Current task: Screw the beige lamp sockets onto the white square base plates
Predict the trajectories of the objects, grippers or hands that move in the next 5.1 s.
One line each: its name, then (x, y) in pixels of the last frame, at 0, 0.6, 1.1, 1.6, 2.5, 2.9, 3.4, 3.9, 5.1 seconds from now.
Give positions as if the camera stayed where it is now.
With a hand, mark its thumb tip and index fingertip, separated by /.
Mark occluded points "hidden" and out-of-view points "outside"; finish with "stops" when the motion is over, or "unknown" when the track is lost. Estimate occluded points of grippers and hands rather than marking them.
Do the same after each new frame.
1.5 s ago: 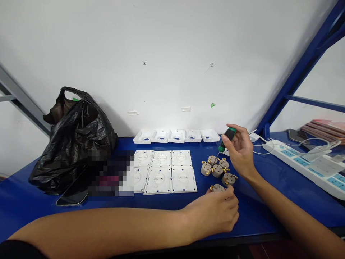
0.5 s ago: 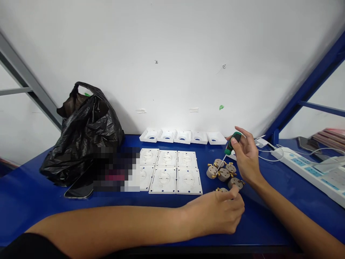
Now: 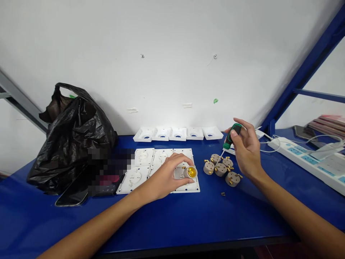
beige lamp socket: (185, 173) (186, 172) (185, 175) (184, 173) (181, 174) (182, 174) (183, 176) (183, 175) (188, 181)
left hand: (193, 182)/(193, 169) (196, 177)/(195, 169) (197, 179)/(190, 172) (194, 176)/(184, 175) (187, 180)/(187, 173) (189, 181)/(188, 174) (191, 187)/(190, 172) (193, 185)/(190, 171) (190, 192)/(197, 175)

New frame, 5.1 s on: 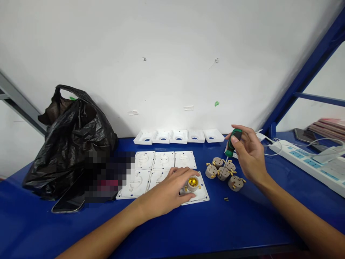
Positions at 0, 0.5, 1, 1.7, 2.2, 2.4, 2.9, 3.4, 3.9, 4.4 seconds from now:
green and black screwdriver: (231, 147) (222, 162) (221, 166) (216, 145) (203, 164) (203, 166) (201, 170) stops
beige lamp socket: (191, 185) (188, 181) (188, 183) (190, 193) stops
white square base plate: (195, 191) (193, 185) (193, 188) (194, 199) stops
small screw: (226, 199) (226, 199) (226, 198) (208, 187) (189, 189) (189, 190) hidden hidden hidden hidden
left hand: (194, 197)/(200, 179) (192, 189)/(196, 176) (192, 191)/(196, 178) (194, 203)/(195, 191) (196, 207)/(194, 193) stops
right hand: (231, 138)/(232, 128) (216, 157)/(210, 147) (213, 161)/(208, 152) (214, 134)/(214, 122) (204, 163)/(208, 146) (203, 165)/(207, 148) (201, 171)/(204, 156) (200, 173)/(203, 158) stops

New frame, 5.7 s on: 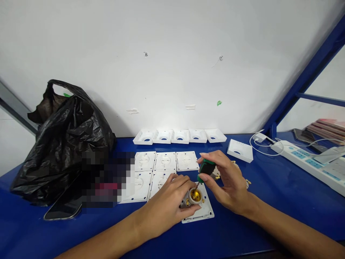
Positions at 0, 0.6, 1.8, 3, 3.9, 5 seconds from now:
left hand: (199, 208)/(198, 194) (199, 210)/(199, 193) (198, 209)/(197, 194) (198, 212)/(194, 196) (198, 210)/(191, 198) (197, 210)/(198, 193)
right hand: (201, 176)/(202, 155) (201, 175)/(203, 154) (204, 173)/(200, 159) (210, 169)/(206, 154) (207, 174)/(203, 157) (204, 181)/(204, 158)

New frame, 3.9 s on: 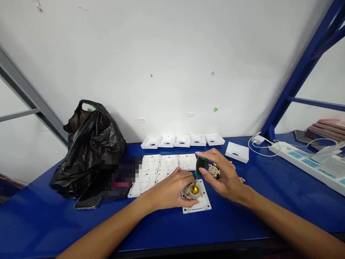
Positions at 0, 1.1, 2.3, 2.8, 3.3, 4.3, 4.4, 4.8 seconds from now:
left hand: (197, 204)/(191, 193) (197, 204)/(197, 190) (196, 203)/(194, 191) (196, 203)/(192, 193) (197, 203)/(193, 193) (197, 203)/(193, 191) (196, 203)/(194, 191) (197, 204)/(192, 193)

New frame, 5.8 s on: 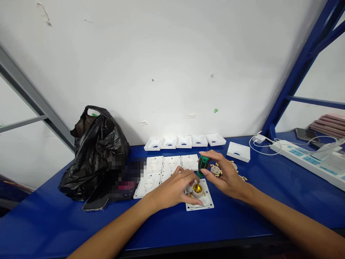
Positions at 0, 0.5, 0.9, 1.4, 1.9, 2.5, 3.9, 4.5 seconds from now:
left hand: (205, 207)/(198, 188) (200, 202)/(197, 190) stops
right hand: (202, 170)/(199, 153) (202, 171)/(197, 153) (200, 172)/(201, 155) (200, 175)/(196, 154) (199, 173)/(197, 152) (199, 176)/(197, 152) stops

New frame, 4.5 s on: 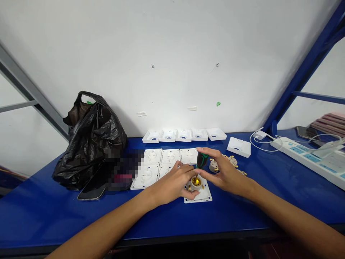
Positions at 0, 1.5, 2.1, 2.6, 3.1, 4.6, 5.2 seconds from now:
right hand: (199, 172)/(195, 149) (199, 171)/(199, 146) (199, 169)/(197, 148) (203, 164)/(198, 147) (202, 162)/(200, 146) (205, 159)/(202, 145) (204, 162)/(202, 146)

